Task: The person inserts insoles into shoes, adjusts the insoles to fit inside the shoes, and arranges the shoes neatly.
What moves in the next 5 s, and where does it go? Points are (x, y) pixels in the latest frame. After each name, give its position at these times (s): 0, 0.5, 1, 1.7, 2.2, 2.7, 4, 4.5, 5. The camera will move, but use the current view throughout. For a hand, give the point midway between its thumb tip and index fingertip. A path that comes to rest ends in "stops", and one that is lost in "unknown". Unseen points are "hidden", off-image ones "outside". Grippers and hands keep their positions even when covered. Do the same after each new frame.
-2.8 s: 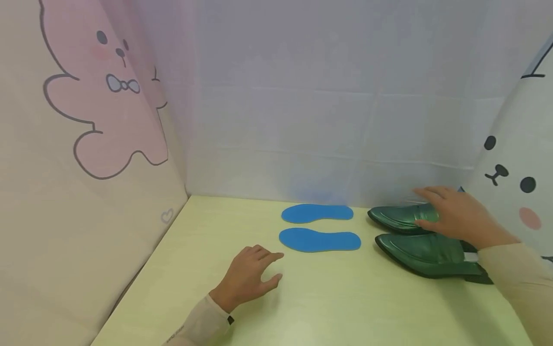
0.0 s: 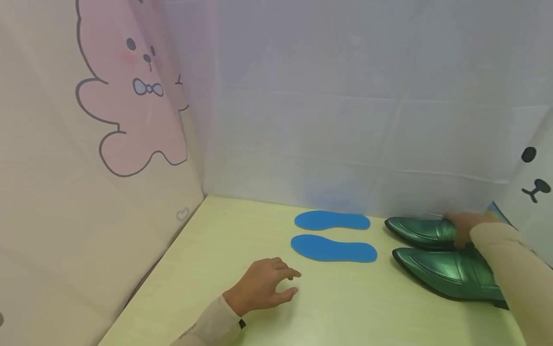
metallic green loafer: (439, 233) (441, 226) (430, 220) (403, 225) (386, 232) (366, 242) (319, 280) stops
left hand: (298, 284) (300, 285) (300, 285) (295, 283) (290, 278) (286, 274) (279, 270) (283, 270) (298, 273)
right hand: (452, 233) (449, 223) (434, 217) (410, 221) (394, 228) (378, 236) (334, 278) (335, 278) (332, 272)

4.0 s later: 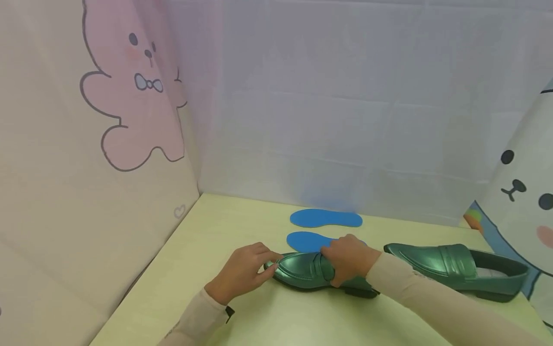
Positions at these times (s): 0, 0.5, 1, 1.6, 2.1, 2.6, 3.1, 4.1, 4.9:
left hand: (278, 264) (282, 264) (295, 267) (295, 272) (291, 273) (287, 273) (298, 269) (322, 264) (313, 262)
right hand: (330, 271) (331, 272) (328, 266) (365, 270) (368, 272) (363, 273) stops

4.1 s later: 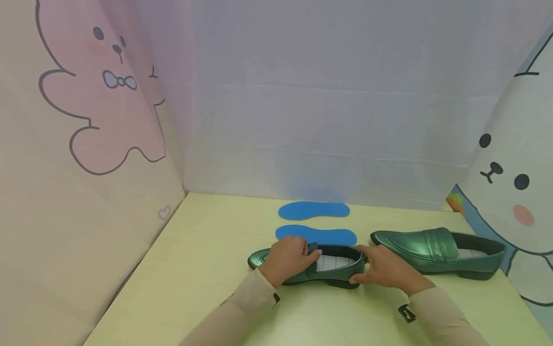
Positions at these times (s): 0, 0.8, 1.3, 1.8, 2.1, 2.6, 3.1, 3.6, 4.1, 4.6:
left hand: (311, 257) (301, 256) (303, 243) (307, 249) (307, 253) (305, 255) stops
right hand: (351, 264) (351, 265) (352, 265) (352, 265) (352, 264) (353, 265) (352, 264) (353, 266) (357, 243) (341, 217)

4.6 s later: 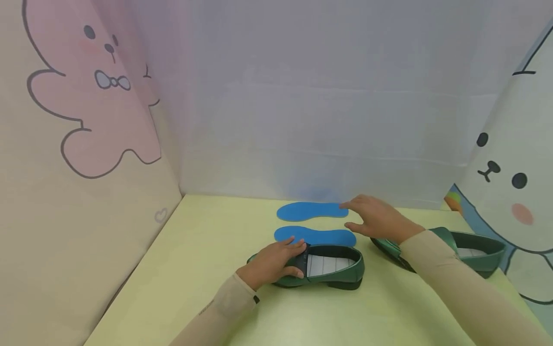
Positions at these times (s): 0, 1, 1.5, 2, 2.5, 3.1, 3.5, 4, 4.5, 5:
right hand: (341, 218) (309, 203) (306, 206) (307, 211) (308, 213) (310, 215) (311, 215) (313, 212) stops

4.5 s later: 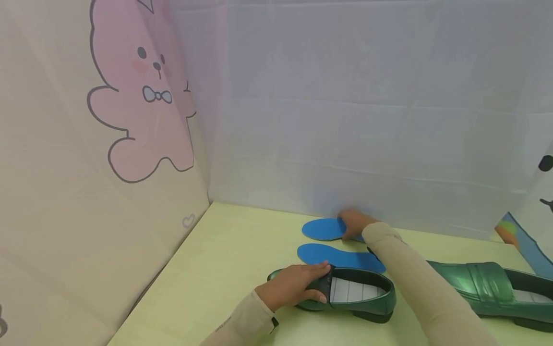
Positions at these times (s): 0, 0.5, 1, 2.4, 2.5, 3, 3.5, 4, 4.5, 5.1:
blue insole: (337, 229) (340, 229) (346, 228) (370, 235) (373, 236) (386, 243) (389, 265) (379, 274) (363, 276) (353, 281)
right hand: (340, 229) (341, 232) (344, 230) (371, 236) (375, 238) (397, 249) (405, 265) (396, 274) (381, 276) (369, 280)

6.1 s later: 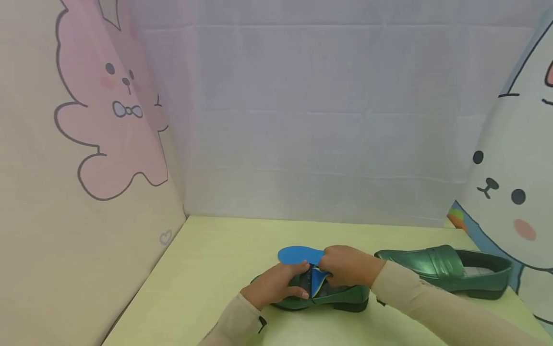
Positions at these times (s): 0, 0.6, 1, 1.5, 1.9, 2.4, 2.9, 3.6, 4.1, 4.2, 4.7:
right hand: (329, 278) (324, 281) (319, 283) (317, 287) (317, 287) (315, 289) (314, 289) (313, 289) (318, 291) (319, 291) (323, 291)

